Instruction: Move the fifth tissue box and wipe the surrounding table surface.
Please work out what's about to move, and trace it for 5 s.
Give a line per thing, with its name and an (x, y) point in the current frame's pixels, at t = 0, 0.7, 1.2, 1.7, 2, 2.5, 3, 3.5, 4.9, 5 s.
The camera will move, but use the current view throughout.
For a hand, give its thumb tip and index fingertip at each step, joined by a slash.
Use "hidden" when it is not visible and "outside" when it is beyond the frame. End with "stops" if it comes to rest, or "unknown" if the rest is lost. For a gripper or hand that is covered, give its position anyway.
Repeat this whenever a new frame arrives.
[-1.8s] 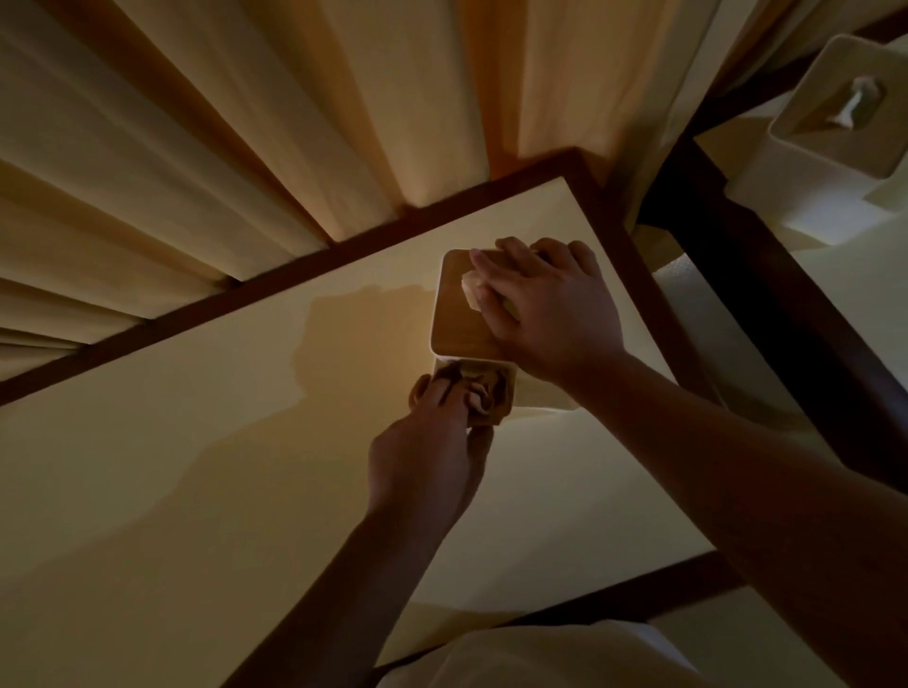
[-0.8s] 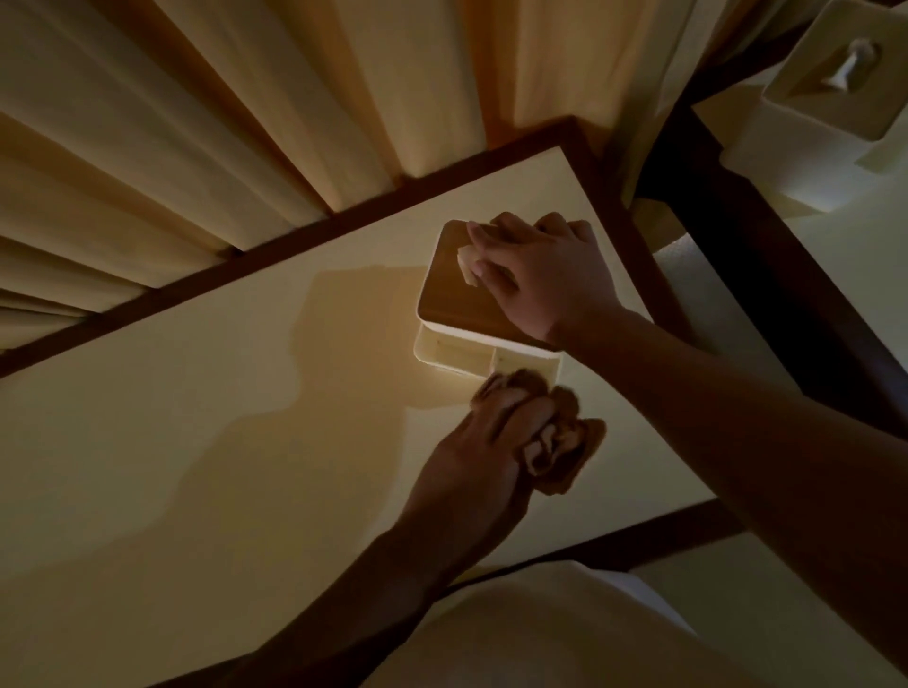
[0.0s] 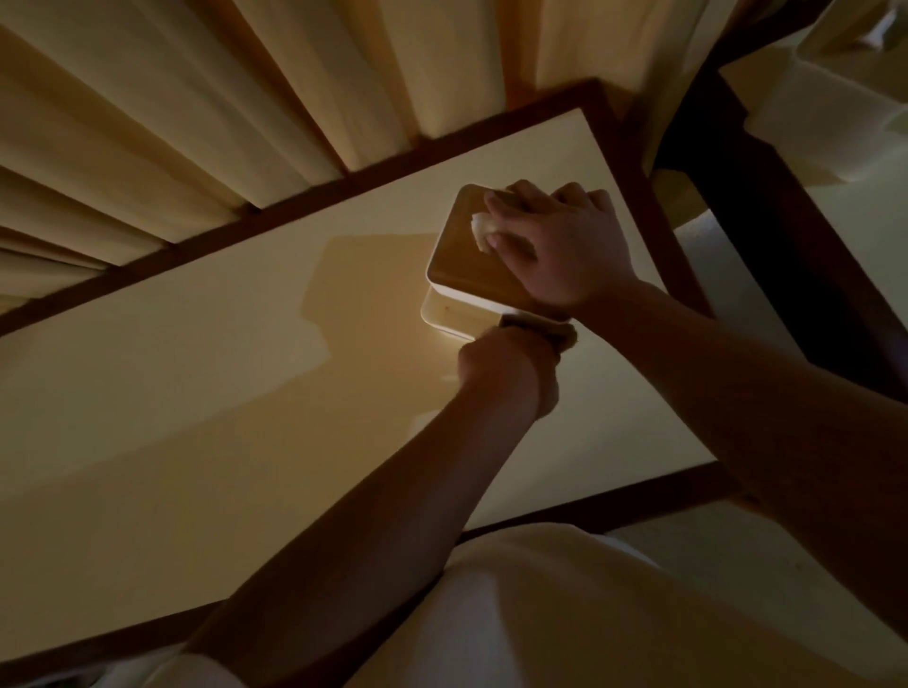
small orange-brown cloth: (541, 333) (553, 339) (555, 340) (544, 338) (558, 341) (551, 338) (546, 335) (540, 338) (552, 348) (542, 343)
left hand: (539, 369)/(539, 336) (546, 384)/(540, 389) (567, 381)/(546, 378) (536, 383)/(537, 354) (570, 379)/(548, 360) (559, 388)/(544, 363) (562, 391)/(549, 367) (552, 393)/(550, 360) (547, 374)/(542, 370) (546, 365)/(545, 359)

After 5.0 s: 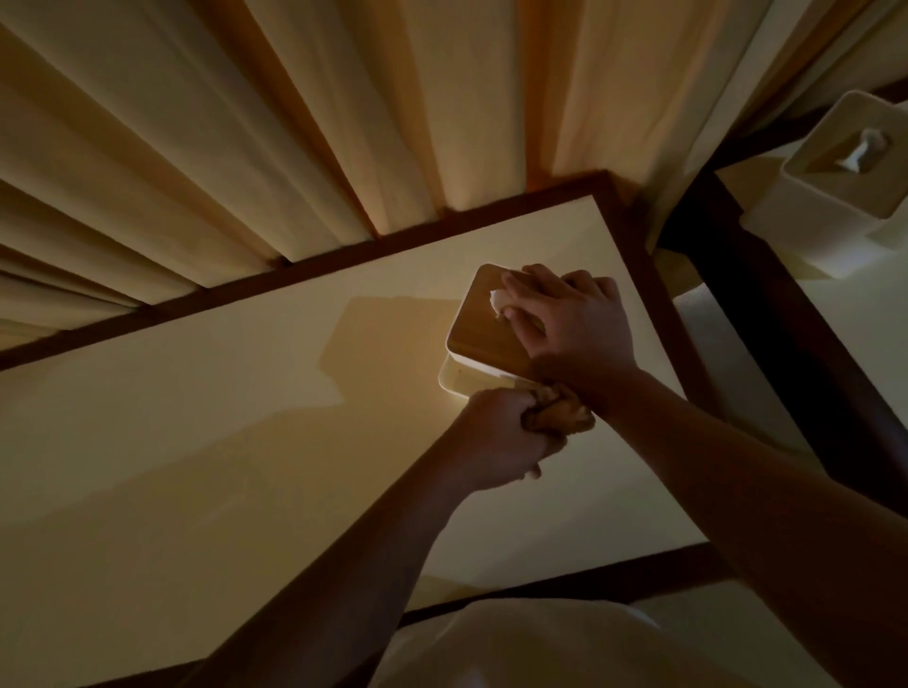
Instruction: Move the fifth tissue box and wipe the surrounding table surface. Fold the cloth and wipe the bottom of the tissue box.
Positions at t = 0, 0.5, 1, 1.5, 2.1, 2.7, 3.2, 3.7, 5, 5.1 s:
white tissue box with wooden lid: (522, 340) (526, 353) (531, 341) (533, 345) (533, 343) (547, 324) (575, 237) (573, 245) stops
small orange-brown cloth: (558, 413) (359, 415) (444, 378) (432, 373) (432, 331) (432, 349) (468, 328) (526, 371) (411, 587) (403, 602)
left hand: (561, 434)/(561, 429) (377, 398)/(377, 386) (455, 399)/(466, 375) (431, 374)/(463, 382) (429, 327)/(457, 342) (434, 344)/(470, 366) (478, 323)/(496, 359) (539, 349)/(524, 343) (407, 529)/(403, 537) (400, 536)/(398, 545)
right hand: (514, 311)/(512, 273) (504, 324)/(498, 277) (478, 399)/(492, 344) (496, 408)/(489, 340) (499, 409)/(490, 343) (508, 377)/(509, 317) (520, 269)/(541, 213) (540, 353)/(528, 328) (412, 580)/(420, 531) (406, 579)/(416, 546)

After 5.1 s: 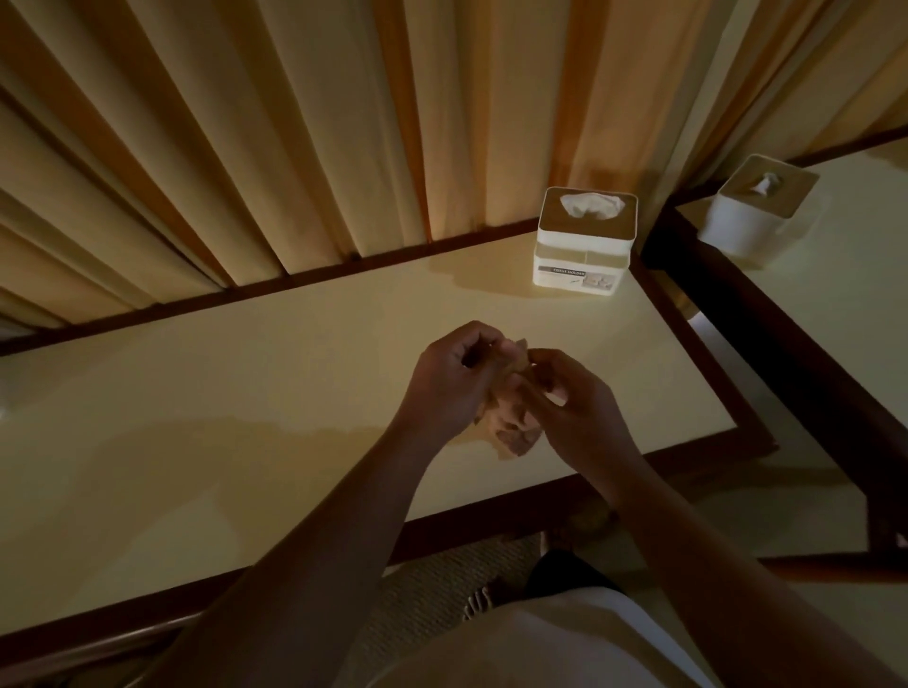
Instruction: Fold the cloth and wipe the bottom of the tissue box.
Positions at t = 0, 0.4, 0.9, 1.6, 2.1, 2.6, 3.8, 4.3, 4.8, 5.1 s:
small orange-brown cloth: (511, 401) (509, 406) (490, 391) (464, 346) (464, 408) (469, 409) (478, 396) (460, 389) (429, 387) (423, 390)
left hand: (511, 347)/(509, 355) (489, 369)/(500, 376) (444, 337)/(461, 346) (373, 285)/(382, 290) (403, 439)/(403, 426) (387, 417)/(396, 410) (524, 390)/(550, 379) (509, 366)/(517, 372) (419, 371)/(420, 352) (402, 367)/(409, 345)
right hand: (516, 378)/(518, 365) (522, 366)/(530, 354) (532, 363)/(531, 352) (553, 287)/(553, 283) (525, 453)/(522, 448) (540, 417)/(538, 424) (538, 424)/(551, 437) (492, 401)/(507, 389) (424, 414)/(426, 391) (433, 431)/(450, 403)

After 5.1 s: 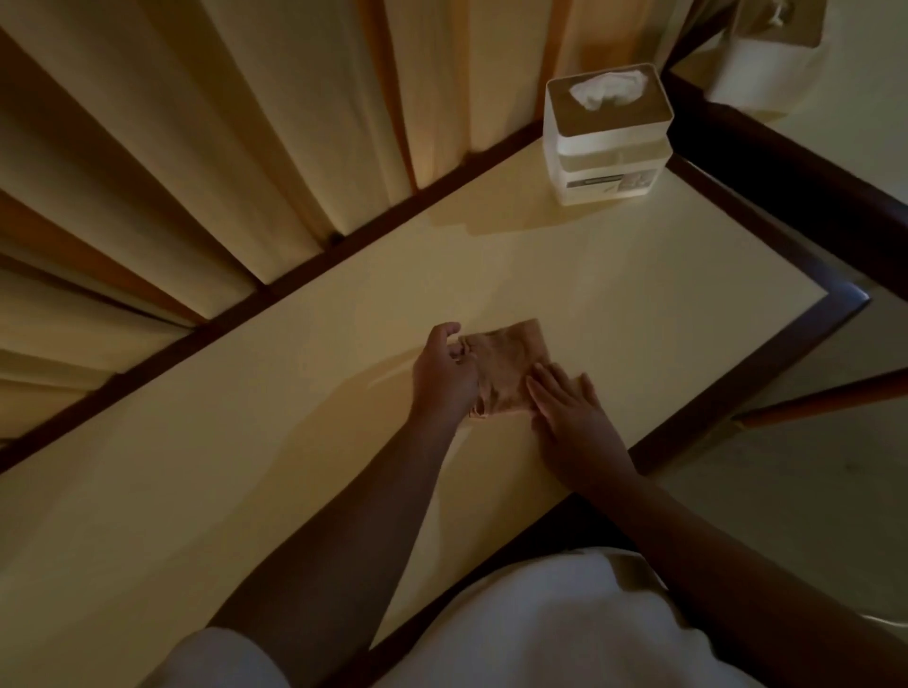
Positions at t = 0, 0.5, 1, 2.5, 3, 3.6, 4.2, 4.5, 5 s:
small orange-brown cloth: (501, 369) (504, 361) (598, 306) (736, 242) (667, 367) (404, 475) (450, 333) (382, 313) (418, 256)
left hand: (467, 351)/(462, 323) (537, 366)/(529, 332) (630, 322)/(609, 285) (771, 256)/(763, 219) (700, 392)/(700, 346) (438, 473)/(400, 442) (484, 335)/(456, 302) (407, 302)/(373, 283) (446, 248)/(415, 227)
right hand: (539, 412)/(530, 372) (578, 381)/(587, 343) (723, 311)/(744, 282) (798, 338)/(820, 309) (729, 335)/(733, 301) (559, 387)/(556, 340) (524, 308)/(520, 275) (521, 296)/(518, 260) (531, 287)/(526, 250)

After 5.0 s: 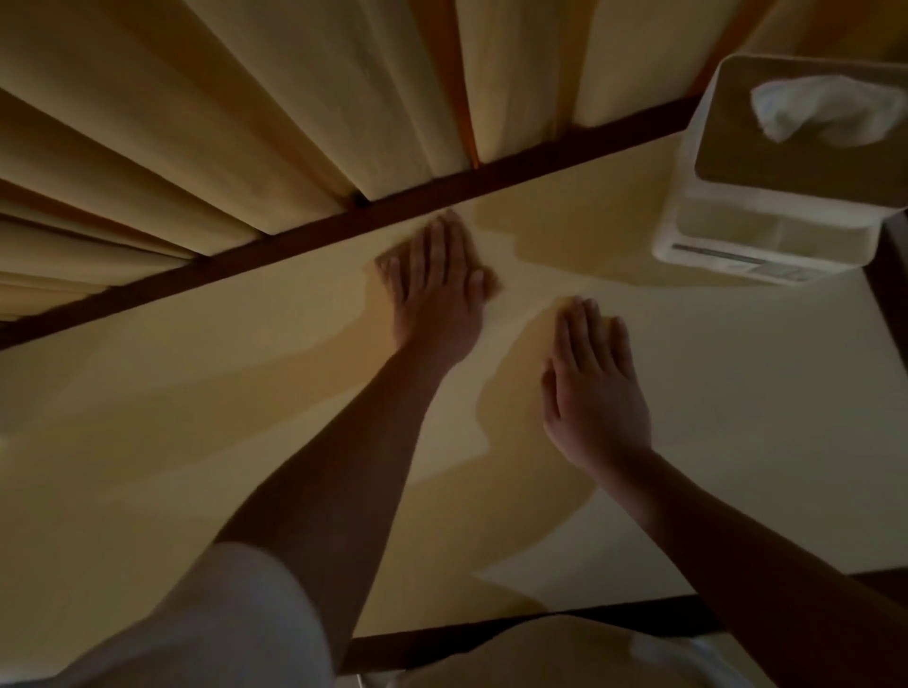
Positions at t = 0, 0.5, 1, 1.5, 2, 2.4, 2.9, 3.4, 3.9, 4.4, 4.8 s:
small orange-brown cloth: (437, 267) (385, 274) (394, 275) (412, 365) (244, 439) (208, 364) (202, 404) (215, 377) (233, 343) (229, 338) (179, 364)
left hand: (473, 269)/(448, 224) (417, 264)/(382, 226) (425, 268)/(392, 229) (446, 380)/(437, 328) (272, 448)/(262, 398) (232, 360)/(206, 322) (231, 415)/(226, 369) (247, 389)/(237, 343) (264, 353)/(253, 308) (261, 349)/(250, 304) (209, 370)/(200, 326)
right hand: (556, 364)/(574, 309) (554, 364)/(575, 305) (552, 368)/(570, 308) (488, 391)/(481, 333) (336, 453)/(344, 402) (297, 414)/(312, 369) (296, 412)/(311, 364) stops

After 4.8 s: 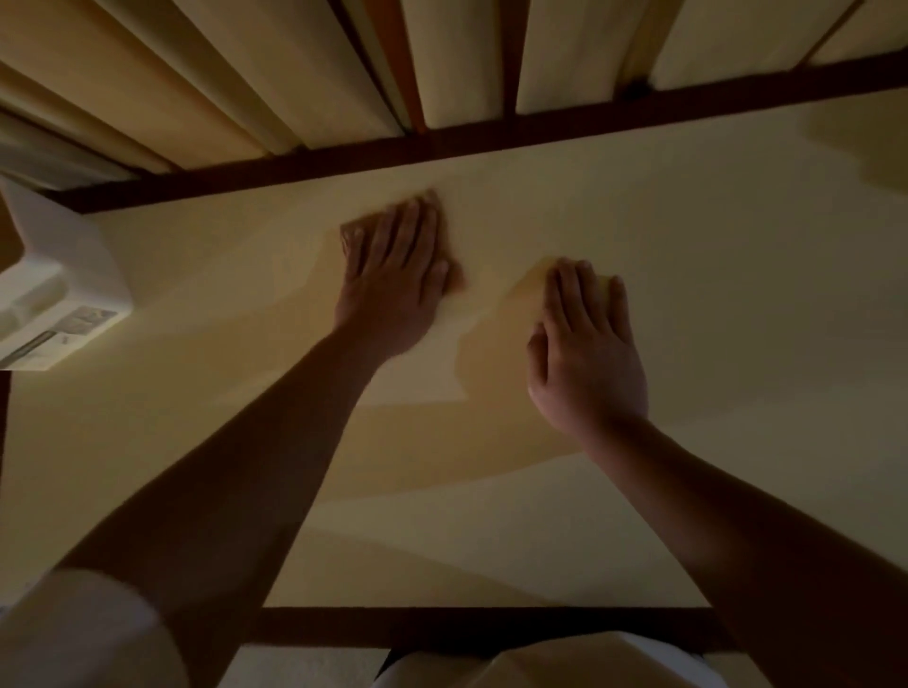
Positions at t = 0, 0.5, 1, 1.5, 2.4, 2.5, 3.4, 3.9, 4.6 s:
small orange-brown cloth: (399, 248) (304, 306) (212, 294) (217, 257) (181, 245) (195, 218) (224, 520) (204, 554) outside
left hand: (441, 261)/(427, 208) (342, 318)/(327, 267) (247, 301)/(230, 256) (250, 255)/(231, 211) (213, 233)/(183, 196) (226, 205)/(195, 169) (265, 497)/(219, 460) (245, 528)/(196, 496) (14, 517)/outside
right hand: (545, 326)/(565, 271) (465, 331)/(471, 275) (355, 321)/(366, 265) (356, 319)/(366, 263) (358, 318)/(365, 262) (358, 318)/(363, 263) (450, 533)/(437, 468) (407, 566)/(390, 495) (162, 558)/(159, 494)

